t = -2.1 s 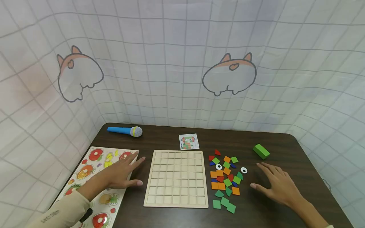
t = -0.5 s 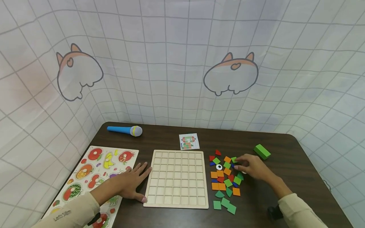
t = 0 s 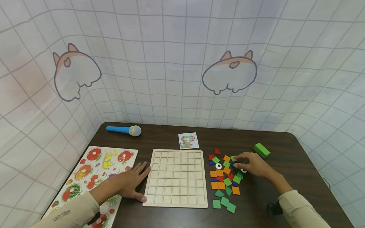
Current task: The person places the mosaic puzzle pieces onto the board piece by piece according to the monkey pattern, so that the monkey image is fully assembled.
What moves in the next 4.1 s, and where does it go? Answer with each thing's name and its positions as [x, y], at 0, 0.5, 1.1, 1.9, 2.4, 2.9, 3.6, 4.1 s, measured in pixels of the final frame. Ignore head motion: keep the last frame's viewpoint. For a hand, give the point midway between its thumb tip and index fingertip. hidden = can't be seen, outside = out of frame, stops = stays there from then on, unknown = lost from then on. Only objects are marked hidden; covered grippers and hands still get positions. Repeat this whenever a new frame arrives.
right hand: [232, 160] [227, 160] [212, 161] [210, 162] [209, 162] [208, 159] [206, 163] [204, 166]

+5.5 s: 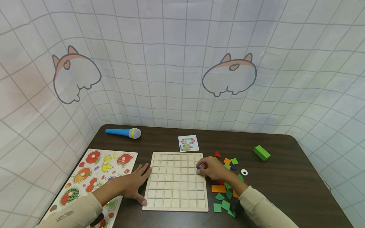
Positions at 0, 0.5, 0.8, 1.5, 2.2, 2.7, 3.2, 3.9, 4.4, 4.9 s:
right hand: [196, 167] [195, 167] [196, 168] [199, 168] [198, 166] [212, 159] [222, 170] stops

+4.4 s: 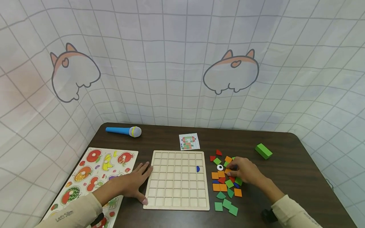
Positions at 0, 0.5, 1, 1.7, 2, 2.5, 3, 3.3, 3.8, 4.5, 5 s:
orange square puzzle piece: [228, 172] [228, 172] [228, 172] [225, 170] [219, 169] [213, 169] [209, 170] [207, 169] [198, 169] [193, 168] [193, 169]
right hand: [224, 169] [225, 169] [224, 170] [219, 169] [214, 169] [209, 168] [205, 170] [204, 169] [197, 166] [191, 167] [192, 168]

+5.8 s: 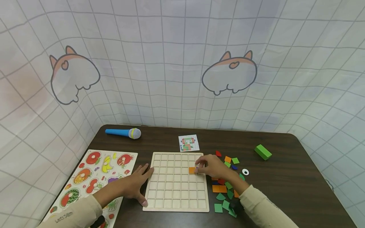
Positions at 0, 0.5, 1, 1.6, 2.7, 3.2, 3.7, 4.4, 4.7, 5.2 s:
red quarter-circle puzzle piece: [218, 154] [218, 154] [217, 153] [218, 153] [218, 153] [216, 152] [208, 153] [195, 160] [191, 162] [191, 163]
right hand: [195, 166] [212, 158] [218, 151] [215, 150] [212, 152] [212, 152] [205, 151] [193, 158] [189, 159] [190, 161]

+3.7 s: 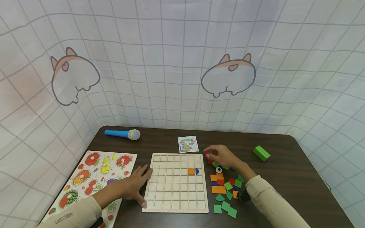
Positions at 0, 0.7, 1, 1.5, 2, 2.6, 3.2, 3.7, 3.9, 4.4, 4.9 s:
red quarter-circle puzzle piece: [208, 154] [194, 161] [190, 164] stops
right hand: [204, 152] [192, 159] [188, 160] [189, 162] [190, 162] [203, 160] [226, 177] stops

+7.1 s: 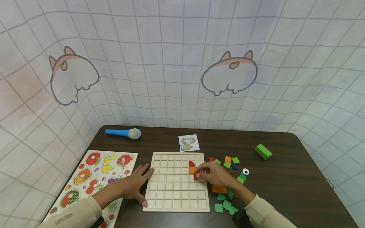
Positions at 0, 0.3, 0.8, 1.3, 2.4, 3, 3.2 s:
right hand: [195, 172] [193, 173] [191, 174] [198, 170] [233, 183] [231, 205] [230, 207]

